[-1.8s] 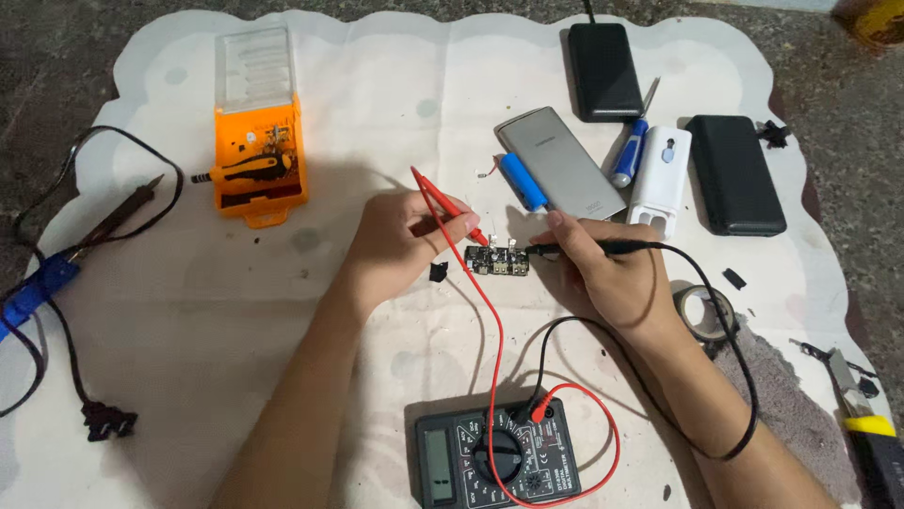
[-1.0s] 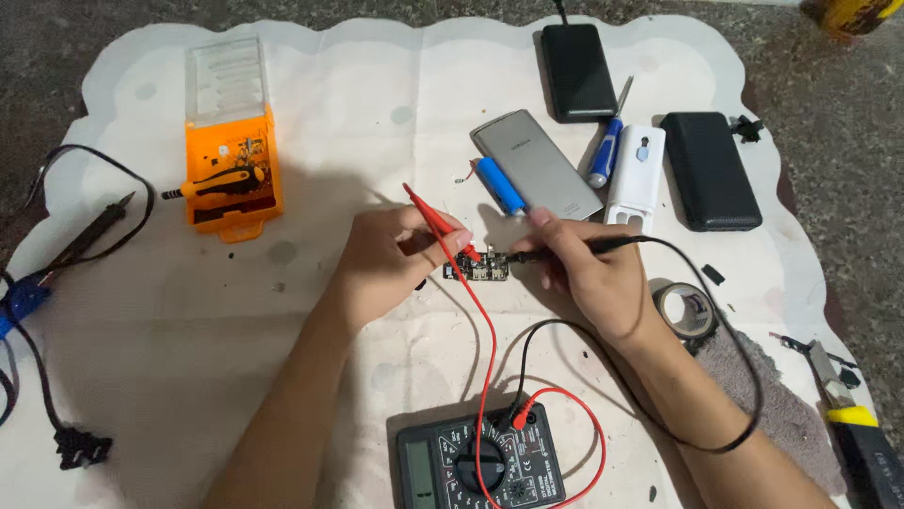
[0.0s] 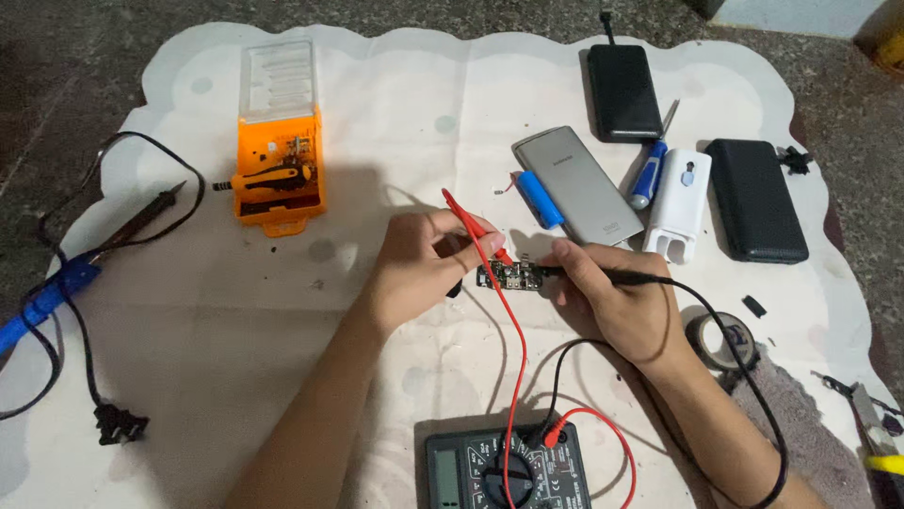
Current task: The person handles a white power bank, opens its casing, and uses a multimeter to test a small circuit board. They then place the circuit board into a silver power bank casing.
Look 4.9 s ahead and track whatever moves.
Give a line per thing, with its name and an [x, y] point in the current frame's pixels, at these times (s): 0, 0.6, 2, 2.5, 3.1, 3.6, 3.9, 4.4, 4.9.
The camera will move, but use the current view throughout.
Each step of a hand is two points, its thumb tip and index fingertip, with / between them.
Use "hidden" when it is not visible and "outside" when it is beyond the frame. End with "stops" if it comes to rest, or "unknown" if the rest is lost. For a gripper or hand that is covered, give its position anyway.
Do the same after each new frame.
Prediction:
red multimeter probe: [480, 232] [479, 229] [480, 234] [485, 237] [484, 237] [466, 224] [466, 224] [448, 219] [456, 223]
left hand: [496, 241]/[492, 238] [494, 236]/[491, 235] [497, 241]/[493, 241] [503, 244]/[493, 245] [501, 246]/[495, 242] [483, 233]/[476, 233] [483, 233]/[477, 234] [472, 223]/[468, 227] [477, 228]/[470, 233]
right hand: [565, 250]/[548, 271] [567, 250]/[546, 268] [564, 246]/[549, 271] [564, 248]/[549, 273] [581, 236]/[566, 269] stops

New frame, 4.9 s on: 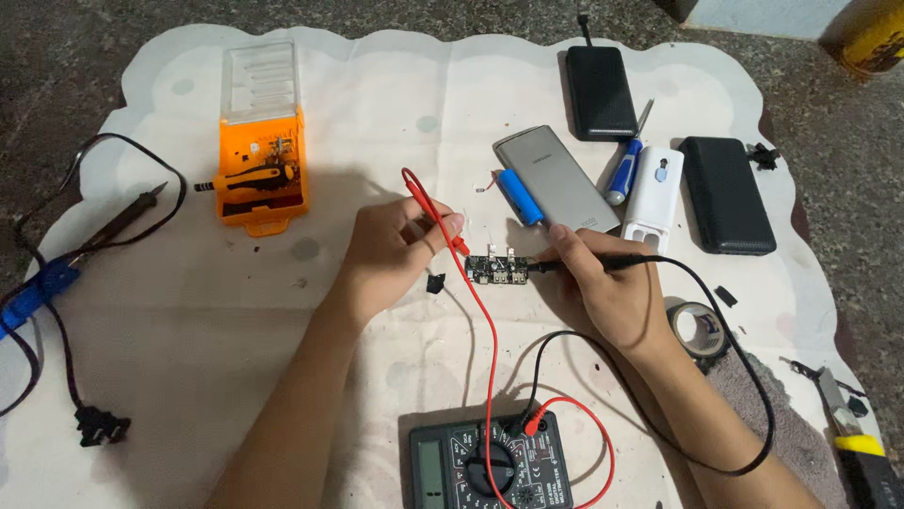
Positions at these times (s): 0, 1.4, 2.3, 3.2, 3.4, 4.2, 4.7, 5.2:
red multimeter probe: [438, 219] [445, 226] [482, 243] [480, 241] [480, 239] [480, 239] [478, 237] [468, 232]
left hand: [458, 223]/[452, 228] [465, 229]/[457, 229] [499, 250]/[494, 240] [496, 247]/[495, 236] [498, 247]/[497, 236] [496, 245]/[495, 236] [498, 242]/[494, 238] [488, 236]/[481, 232]

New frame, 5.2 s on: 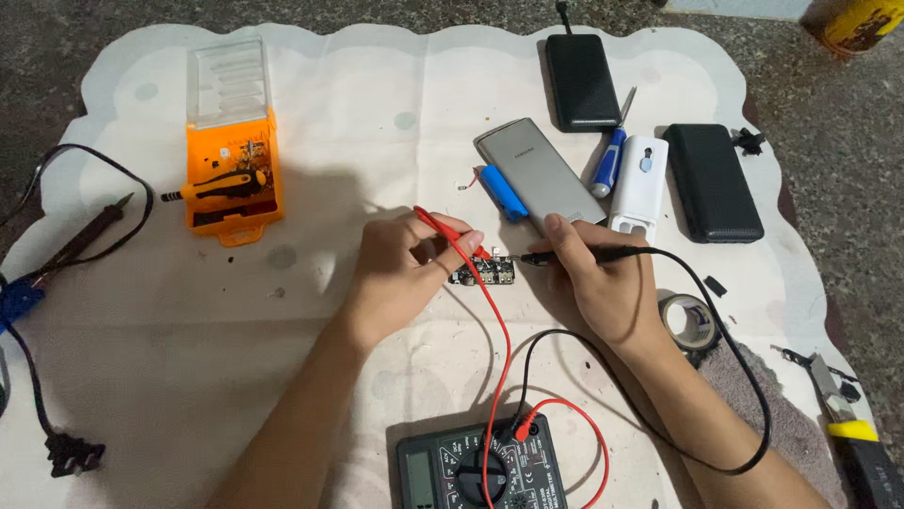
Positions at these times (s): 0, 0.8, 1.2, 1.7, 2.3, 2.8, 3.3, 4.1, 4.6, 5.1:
red multimeter probe: [455, 236] [453, 235] [452, 231] [425, 220] [438, 228] [440, 231] [445, 228] [441, 229] [441, 226] [451, 239]
black multimeter probe: [578, 256] [568, 263] [568, 265] [570, 264] [572, 264] [571, 264] [559, 274] [579, 265] stops
left hand: [475, 239]/[468, 235] [473, 237]/[466, 233] [473, 235]/[466, 233] [450, 221]/[447, 225] [458, 231]/[455, 233] [463, 233]/[453, 231] [466, 231]/[457, 231] [455, 225]/[448, 240] [462, 230]/[445, 248] [470, 244]/[463, 244]
right hand: [552, 221]/[536, 254] [536, 236]/[523, 258] [536, 238]/[528, 264] [539, 238]/[528, 259] [539, 235]/[525, 263] [539, 233]/[528, 256] [526, 245]/[526, 264] [556, 223]/[535, 261] stops

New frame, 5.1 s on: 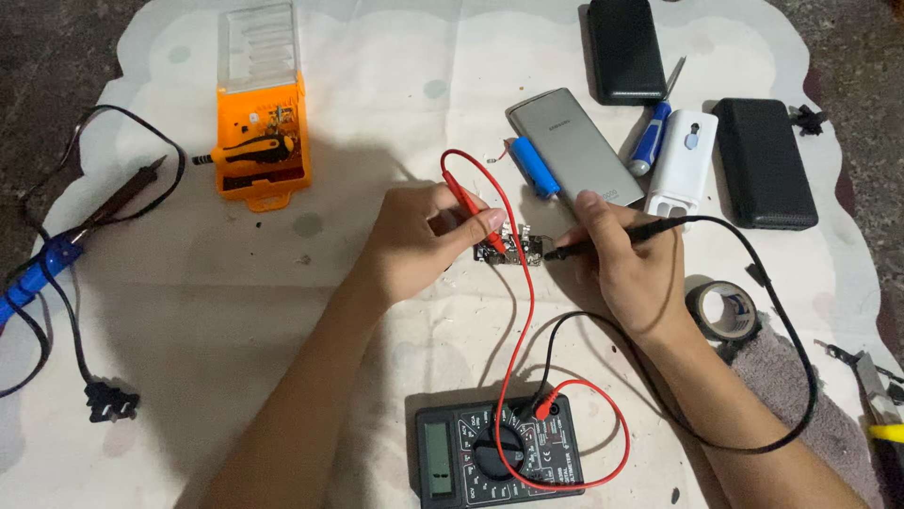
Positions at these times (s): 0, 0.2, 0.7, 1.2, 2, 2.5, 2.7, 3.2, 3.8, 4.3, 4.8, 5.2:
red multimeter probe: [475, 212] [473, 214] [472, 213] [476, 209] [475, 213] [477, 210] [456, 196] [452, 211] [454, 211] [457, 211] [459, 208] [442, 195]
black multimeter probe: [610, 239] [609, 240] [607, 244] [591, 257] [614, 240] [604, 241] stops
left hand: [494, 218]/[487, 218] [495, 218]/[485, 221] [499, 219]/[486, 220] [499, 217]/[485, 215] [497, 220]/[484, 221] [499, 216]/[493, 219] [481, 199]/[481, 205] [476, 217]/[471, 222] [479, 219]/[472, 224] [481, 220]/[474, 225] [479, 217]/[473, 225] [465, 198]/[460, 210]
right hand: [586, 192]/[564, 246] [591, 191]/[568, 245] [588, 197]/[566, 248] [557, 215]/[554, 246] [593, 189]/[569, 238] [574, 200]/[557, 244] [571, 201]/[556, 247] [565, 203]/[553, 249] [559, 207]/[553, 254] stops

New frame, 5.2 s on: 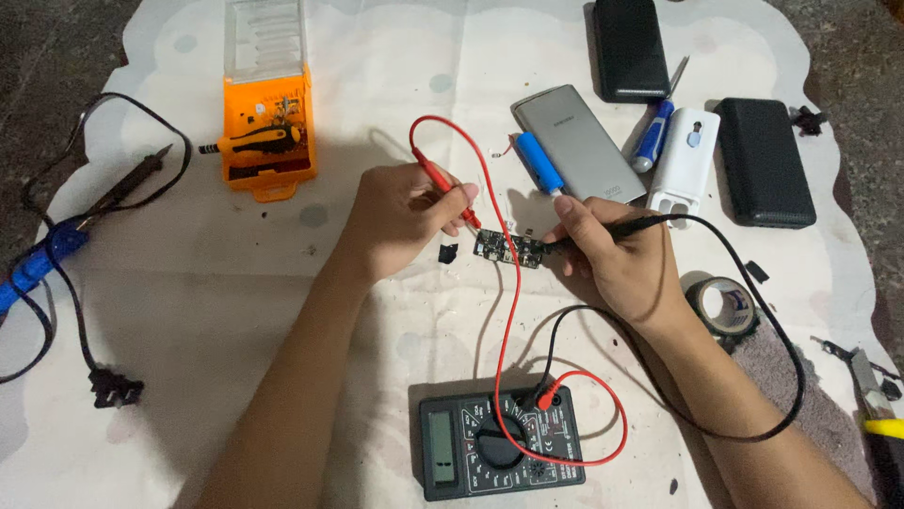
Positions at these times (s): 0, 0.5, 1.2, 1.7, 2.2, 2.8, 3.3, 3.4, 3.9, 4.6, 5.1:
red multimeter probe: [448, 189] [450, 194] [459, 199] [466, 197] [458, 202] [456, 202] [458, 197] [464, 199] stops
left hand: [471, 193]/[465, 205] [473, 201]/[465, 211] [483, 204]/[478, 210] [487, 207]/[479, 212] [478, 203]/[476, 207] [476, 205]/[476, 208] [478, 202]/[478, 204] [480, 205]/[478, 207] [491, 209]/[487, 211] [490, 211]/[488, 209] [484, 212]/[484, 207]

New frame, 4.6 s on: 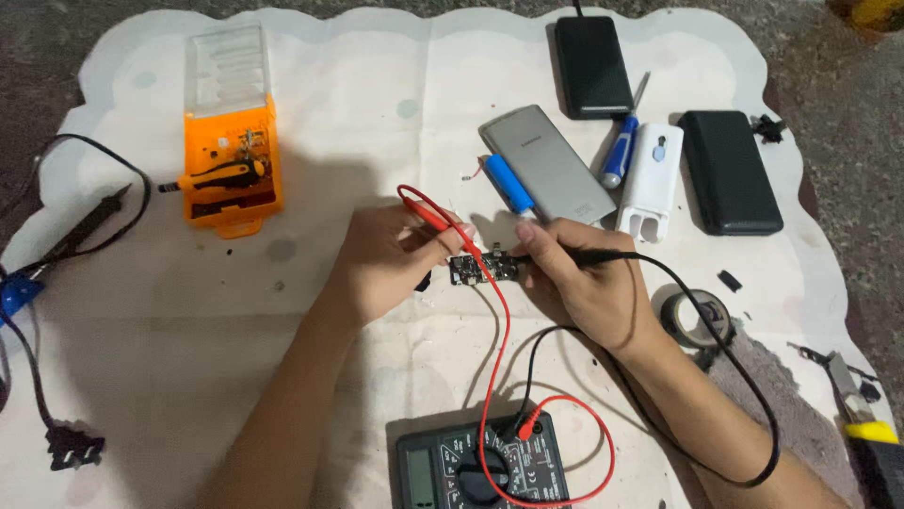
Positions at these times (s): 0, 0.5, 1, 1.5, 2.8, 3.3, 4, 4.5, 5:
right hand: [526, 232]/[524, 276] [528, 234]/[522, 265] [530, 230]/[519, 264] [528, 235]/[522, 272] [529, 235]/[527, 257] [528, 232]/[519, 250] stops

